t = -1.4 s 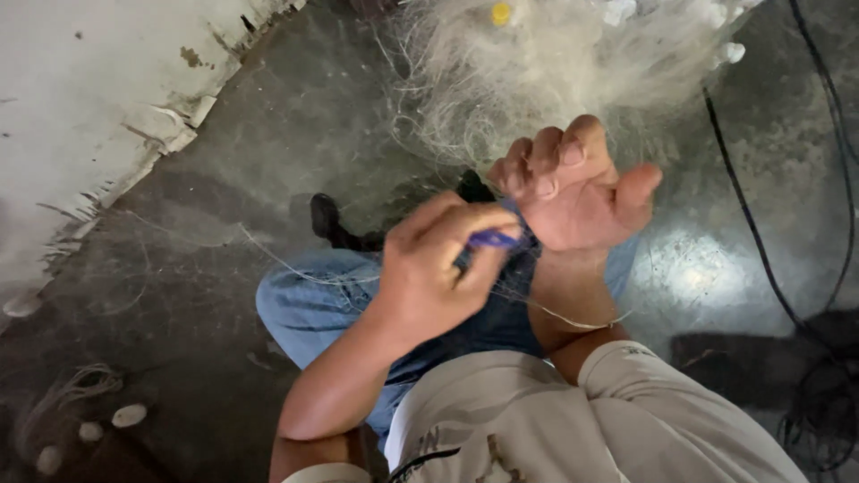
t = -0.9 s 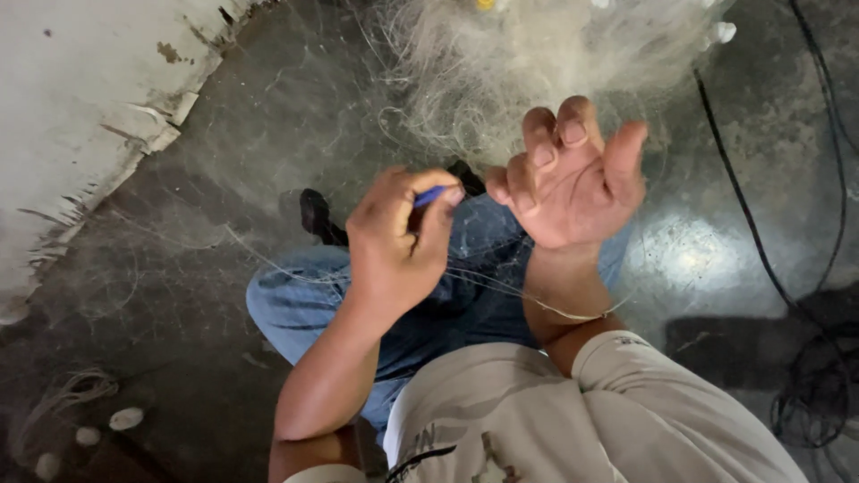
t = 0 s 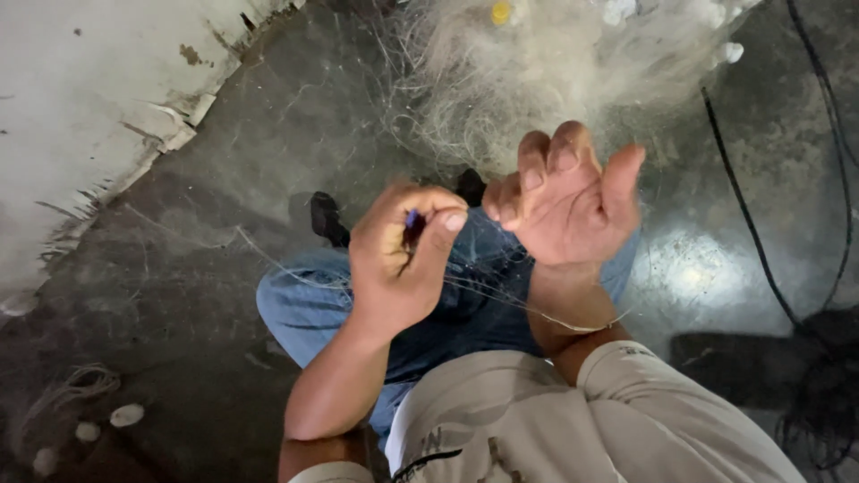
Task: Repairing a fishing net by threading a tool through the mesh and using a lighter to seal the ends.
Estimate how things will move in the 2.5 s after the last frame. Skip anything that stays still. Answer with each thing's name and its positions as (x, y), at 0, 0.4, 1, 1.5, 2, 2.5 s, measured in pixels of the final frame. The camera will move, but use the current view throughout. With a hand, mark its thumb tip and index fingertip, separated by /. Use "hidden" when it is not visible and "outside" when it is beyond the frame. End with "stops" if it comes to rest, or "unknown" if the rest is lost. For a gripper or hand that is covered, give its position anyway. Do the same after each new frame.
blue netting needle: (412, 219) (404, 206) (461, 253) (453, 241) (258, 416) (331, 444)
clear nylon fishing net: (463, 181) (471, 190) (459, 203) (447, 199) (458, 200) (464, 200)
left hand: (452, 215)/(458, 212) (437, 197)/(439, 190) (449, 274)/(450, 256) (440, 255)/(436, 221) (340, 385)/(272, 386) (379, 399)/(364, 365)
right hand: (636, 153)/(560, 171) (627, 176)/(561, 212) (613, 201)/(542, 214) (615, 200)/(535, 214) (655, 180)/(551, 194) (536, 229)/(540, 187)

